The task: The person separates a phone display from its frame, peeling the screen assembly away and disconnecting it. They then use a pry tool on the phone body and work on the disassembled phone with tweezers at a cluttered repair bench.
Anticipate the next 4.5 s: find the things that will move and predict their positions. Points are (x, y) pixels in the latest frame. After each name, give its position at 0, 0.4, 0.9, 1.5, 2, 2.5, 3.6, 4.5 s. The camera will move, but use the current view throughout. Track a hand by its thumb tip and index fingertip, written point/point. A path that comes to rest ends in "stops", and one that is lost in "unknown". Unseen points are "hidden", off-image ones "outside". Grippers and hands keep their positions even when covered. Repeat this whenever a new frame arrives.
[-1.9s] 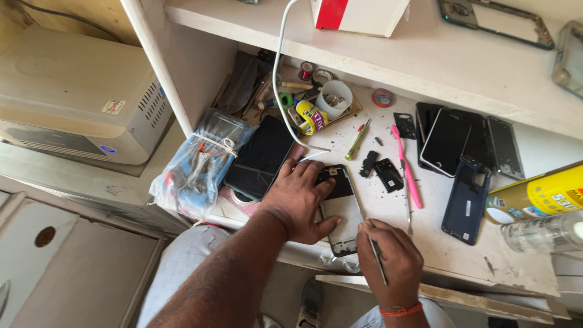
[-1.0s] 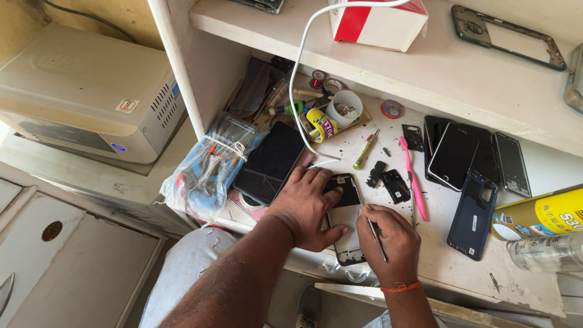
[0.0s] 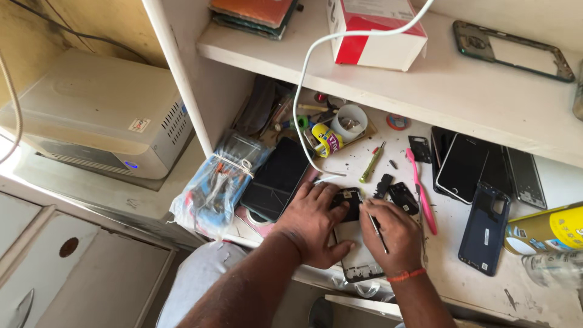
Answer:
thin metal pry tool: (375, 226) (387, 218) (389, 218) (382, 218) (385, 218) (389, 246) (441, 300) (431, 271)
right hand: (364, 211)/(368, 207) (368, 200)/(373, 197) (367, 203)/(370, 197) (360, 204)/(363, 197) (364, 201)/(369, 197) (373, 226)/(378, 223) (409, 284)/(410, 276) (402, 270)/(402, 267)

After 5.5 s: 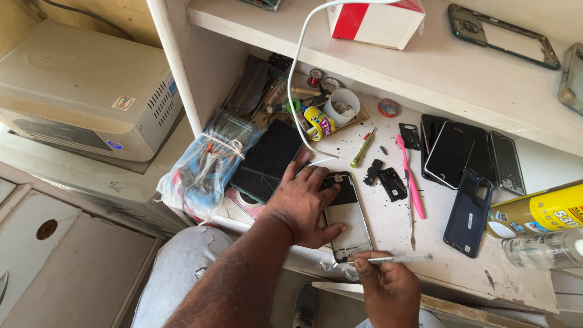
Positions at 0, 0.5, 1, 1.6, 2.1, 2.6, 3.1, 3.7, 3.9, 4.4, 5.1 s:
thin metal pry tool: (388, 260) (378, 289) (374, 295) (376, 293) (376, 294) (377, 294) (376, 295) (370, 293) (368, 287) (359, 255) (356, 214)
left hand: (338, 229)/(334, 188) (338, 230)/(334, 189) (338, 230)/(335, 188) (328, 213)/(336, 188) (320, 206)/(336, 178) (322, 208)/(327, 168) (323, 209)/(326, 169) (322, 208)/(326, 169) (321, 210)/(326, 170) (317, 206)/(327, 168) (322, 205)/(326, 161)
right hand: (359, 262)/(358, 259) (355, 276)/(355, 272) (347, 269)/(349, 265) (349, 276)/(354, 265) (350, 278)/(356, 268) (354, 277)/(355, 267) (352, 277)/(355, 269) (346, 275)/(350, 262) (344, 266)/(348, 253) (339, 242)/(340, 230) (334, 205)/(334, 193)

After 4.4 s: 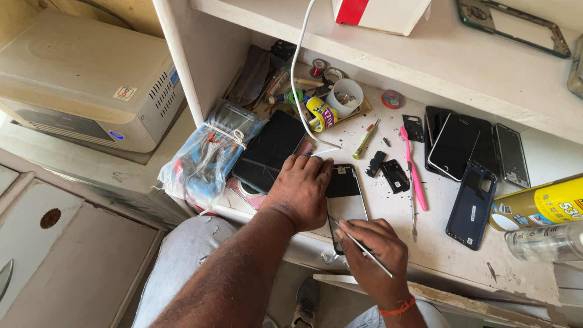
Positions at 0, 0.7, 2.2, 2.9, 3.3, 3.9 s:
thin metal pry tool: (361, 247) (358, 206) (362, 188) (374, 186) (379, 185) (380, 184)
left hand: (319, 198)/(329, 160) (324, 196)/(328, 152) (321, 199)/(328, 166) (324, 200)/(329, 168) (336, 201)/(325, 170) (339, 211)/(324, 168)
right hand: (340, 233)/(341, 222) (336, 197)/(336, 185) (342, 177)/(344, 168) (353, 174)/(356, 166) (355, 174)/(358, 166) (358, 171)/(361, 166)

